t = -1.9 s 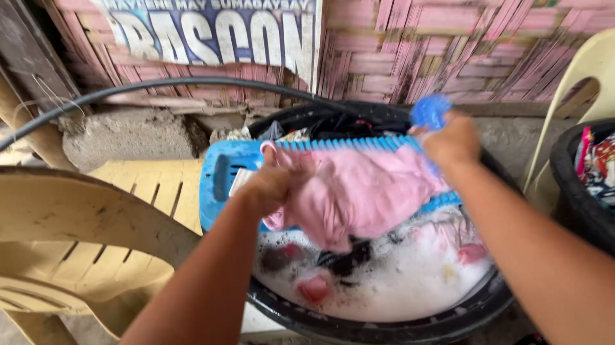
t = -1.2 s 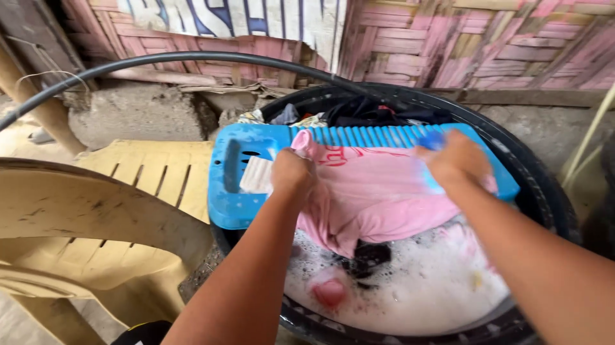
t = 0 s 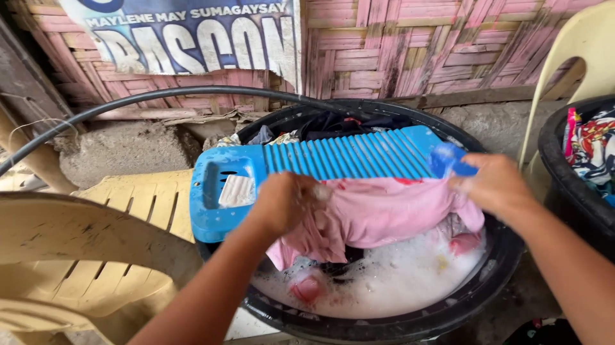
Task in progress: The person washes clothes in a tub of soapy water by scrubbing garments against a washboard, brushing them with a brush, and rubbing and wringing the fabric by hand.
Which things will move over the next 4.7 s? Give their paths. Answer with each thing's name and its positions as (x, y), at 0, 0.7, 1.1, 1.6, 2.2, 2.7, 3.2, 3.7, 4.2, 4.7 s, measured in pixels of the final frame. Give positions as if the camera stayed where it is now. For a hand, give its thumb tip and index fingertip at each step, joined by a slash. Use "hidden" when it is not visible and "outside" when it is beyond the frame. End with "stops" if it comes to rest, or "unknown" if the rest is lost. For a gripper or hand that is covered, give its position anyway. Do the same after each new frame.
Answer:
pink shirt with red print: (375, 213) (337, 189) (328, 189) (331, 192) (362, 181) (334, 205) (333, 215) (370, 184) (340, 202) (347, 209)
blue scrub brush: (450, 163) (376, 145) (360, 163) (373, 170) (383, 259) (330, 162) (307, 161) (299, 164) (397, 144) (456, 192)
left hand: (318, 198)/(319, 188) (291, 185)/(280, 175) (275, 193)/(275, 188) (267, 195)/(274, 188) (316, 153)/(316, 154) (299, 176)/(295, 180) (301, 168)/(308, 174) (301, 176)/(313, 178) (309, 171)/(294, 165) (267, 172)/(261, 174)
right hand: (452, 186)/(457, 169) (359, 147)/(382, 144) (340, 161)/(359, 152) (347, 157)/(376, 160) (383, 271)/(387, 263) (319, 120)/(327, 145) (291, 128)/(309, 148) (294, 139)/(313, 156) (393, 106)/(399, 129) (430, 186)/(432, 192)

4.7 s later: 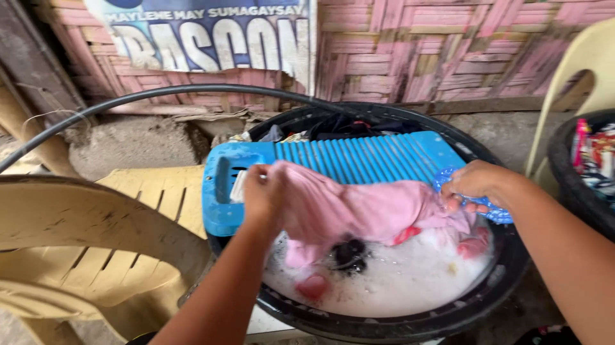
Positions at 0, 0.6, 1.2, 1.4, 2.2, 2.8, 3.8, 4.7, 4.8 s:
pink shirt with red print: (360, 209) (372, 181) (358, 183) (345, 191) (371, 191) (367, 165) (341, 183) (340, 193) (336, 194)
blue scrub brush: (471, 196) (506, 124) (437, 182) (359, 136) (459, 173) (460, 101) (393, 161) (437, 271) (434, 281)
left hand: (284, 170)/(277, 171) (244, 89)/(248, 98) (313, 193)/(305, 180) (282, 158)/(277, 165) (312, 192)/(321, 173) (303, 119)/(292, 105) (290, 160)/(284, 161) (398, 193)/(398, 191) (380, 156)/(377, 163)
right hand: (445, 190)/(446, 196) (482, 142)/(509, 135) (417, 172)/(450, 162) (352, 141)/(380, 130) (435, 189)/(457, 173) (447, 99)/(453, 97) (378, 163)/(411, 160) (439, 286)/(435, 268) (431, 294)/(428, 275)

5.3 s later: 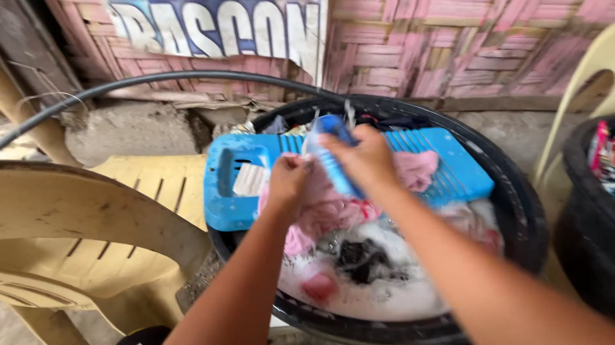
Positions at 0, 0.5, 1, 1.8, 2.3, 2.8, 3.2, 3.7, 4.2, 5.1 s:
pink shirt with red print: (327, 203) (326, 194) (333, 204) (357, 194) (353, 164) (370, 184) (379, 175) (379, 178) (368, 199) (381, 195)
blue scrub brush: (336, 155) (336, 161) (353, 186) (432, 313) stops
left hand: (310, 157)/(304, 161) (305, 166)/(301, 165) (306, 173)/(302, 167) (389, 156)/(378, 142) (380, 111)/(411, 126) (385, 206)/(377, 214) (348, 80)/(388, 103) (353, 94)/(370, 117) (324, 236)/(348, 204) (355, 127)/(369, 139)
right hand: (325, 146)/(347, 151) (337, 158)/(367, 153) (355, 192)/(382, 182) (393, 217)/(387, 203) (360, 104)/(365, 108) (409, 74)/(393, 83) (393, 123)/(380, 119) (442, 128)/(447, 139) (398, 208)/(408, 171) (398, 118)/(400, 128)

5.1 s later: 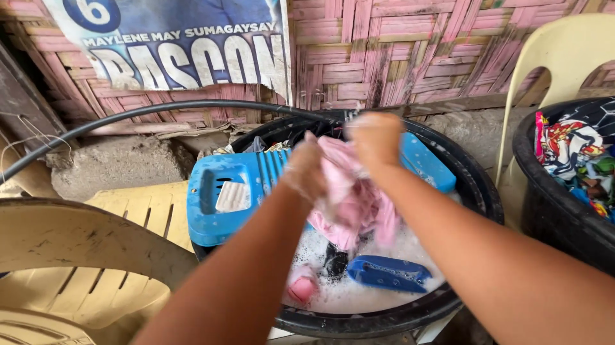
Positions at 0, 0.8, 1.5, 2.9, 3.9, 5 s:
pink shirt with red print: (348, 192) (349, 224) (321, 215) (342, 177) (363, 156) (375, 158)
left hand: (319, 135)/(334, 144) (329, 207)/(322, 206) (309, 141)/(349, 160) (294, 125)/(284, 138) (316, 128)/(352, 137) (368, 120)/(368, 124)
right hand: (351, 123)/(355, 131) (363, 196)/(362, 180) (293, 160)/(291, 167) (380, 133)/(359, 133) (381, 112)/(362, 117) (344, 144)/(325, 155)

